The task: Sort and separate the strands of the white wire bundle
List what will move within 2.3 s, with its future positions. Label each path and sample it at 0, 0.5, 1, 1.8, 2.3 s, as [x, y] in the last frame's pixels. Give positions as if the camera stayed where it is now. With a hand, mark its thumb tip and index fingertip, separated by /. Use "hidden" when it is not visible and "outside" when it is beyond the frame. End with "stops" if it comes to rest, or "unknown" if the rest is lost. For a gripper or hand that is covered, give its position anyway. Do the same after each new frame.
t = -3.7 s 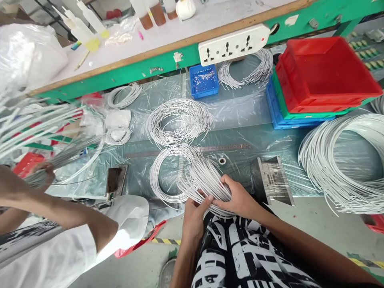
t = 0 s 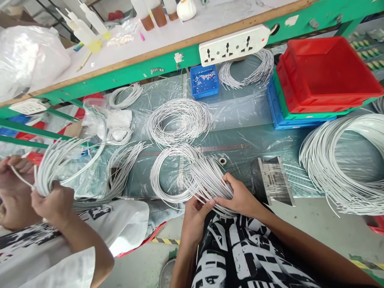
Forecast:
white wire bundle: [209, 180] [209, 180] [210, 180] [210, 187] [207, 188]
left hand: [214, 198]/[214, 190] [215, 199]/[212, 187] [216, 199]/[213, 188] [214, 195]/[216, 189] [205, 194]/[213, 190]

